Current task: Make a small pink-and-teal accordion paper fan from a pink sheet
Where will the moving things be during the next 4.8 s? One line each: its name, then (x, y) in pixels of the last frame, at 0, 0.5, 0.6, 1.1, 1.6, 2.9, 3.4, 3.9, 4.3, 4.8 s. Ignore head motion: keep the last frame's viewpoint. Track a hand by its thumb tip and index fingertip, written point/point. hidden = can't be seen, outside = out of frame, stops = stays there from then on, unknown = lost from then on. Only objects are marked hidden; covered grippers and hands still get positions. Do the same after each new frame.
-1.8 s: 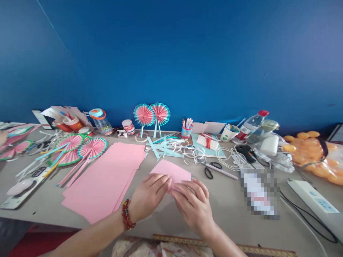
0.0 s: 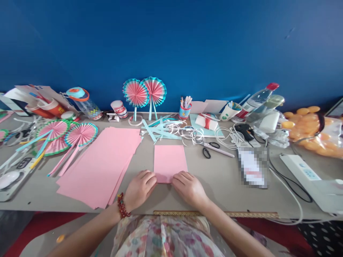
left hand: (156, 182)/(156, 183) (158, 179)/(157, 181) (158, 178)/(158, 180) (158, 175)/(158, 176) (157, 174)/(156, 176) stops
right hand: (173, 183)/(171, 183) (169, 180)/(170, 181) (168, 179)/(170, 180) (169, 175)/(171, 176) (167, 175)/(170, 175) (168, 174)/(168, 175) (172, 174)/(175, 175) (176, 173)/(179, 175) stops

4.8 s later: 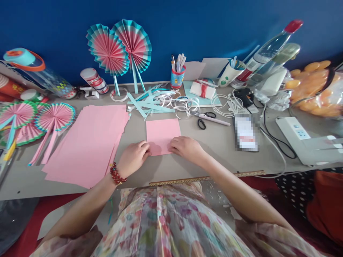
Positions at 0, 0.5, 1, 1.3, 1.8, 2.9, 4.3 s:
left hand: (150, 151)/(148, 154) (150, 152)/(151, 151) (161, 160)/(167, 154) (164, 163)/(170, 153) (164, 162)/(171, 151) (164, 162)/(171, 154) (152, 161)/(152, 145)
right hand: (169, 149)/(173, 148) (170, 149)/(174, 147) (170, 149)/(174, 148) (174, 149)/(177, 148) (180, 146)/(182, 149) (180, 161)/(174, 149) (165, 155)/(166, 154)

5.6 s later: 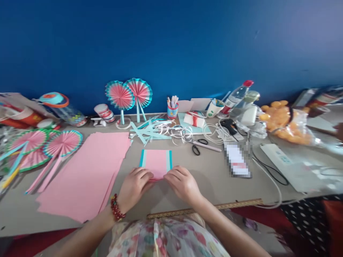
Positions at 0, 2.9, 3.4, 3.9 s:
pink paper sheet with teal edges: (156, 163) (164, 167) (164, 163) (162, 166)

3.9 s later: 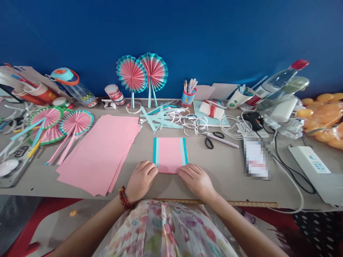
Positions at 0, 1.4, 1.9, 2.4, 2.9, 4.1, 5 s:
left hand: (156, 172)/(157, 174) (155, 171)/(156, 172) (155, 166)/(156, 168) stops
right hand: (181, 174)/(178, 173) (182, 173)/(179, 173) (168, 168)/(170, 168) (168, 164)/(172, 164) (167, 165)/(171, 165) (174, 163)/(178, 166) (176, 165)/(180, 166)

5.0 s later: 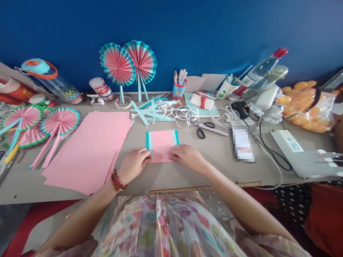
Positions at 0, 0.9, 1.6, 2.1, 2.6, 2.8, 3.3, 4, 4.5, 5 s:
left hand: (150, 158)/(149, 161) (150, 159)/(150, 161) (165, 169)/(170, 163) (165, 171)/(171, 160) (166, 172)/(171, 160) (166, 172)/(172, 161) (166, 176)/(169, 161) (160, 194)/(159, 162) (170, 187)/(168, 157) (142, 158)/(145, 146)
right hand: (170, 157)/(174, 157) (171, 157)/(174, 157) (171, 158)/(175, 158) (179, 156)/(183, 157) (178, 158)/(182, 156) (180, 156)/(183, 156) (176, 174)/(173, 159) (177, 177)/(175, 156) (173, 179)/(173, 158) (172, 166)/(167, 154)

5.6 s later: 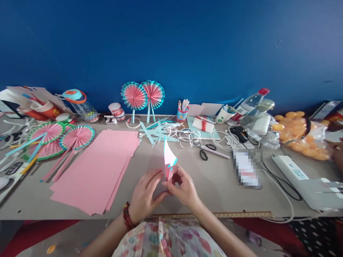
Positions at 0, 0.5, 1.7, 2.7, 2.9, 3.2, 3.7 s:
pink paper sheet with teal edges: (169, 161) (167, 169) stops
left hand: (164, 191)/(164, 175) (157, 178)/(165, 172) (157, 183)/(157, 185) (154, 180)/(154, 184) stops
right hand: (164, 182)/(170, 180) (180, 188)/(195, 165) (167, 184)/(169, 185) (165, 179)/(168, 180) stops

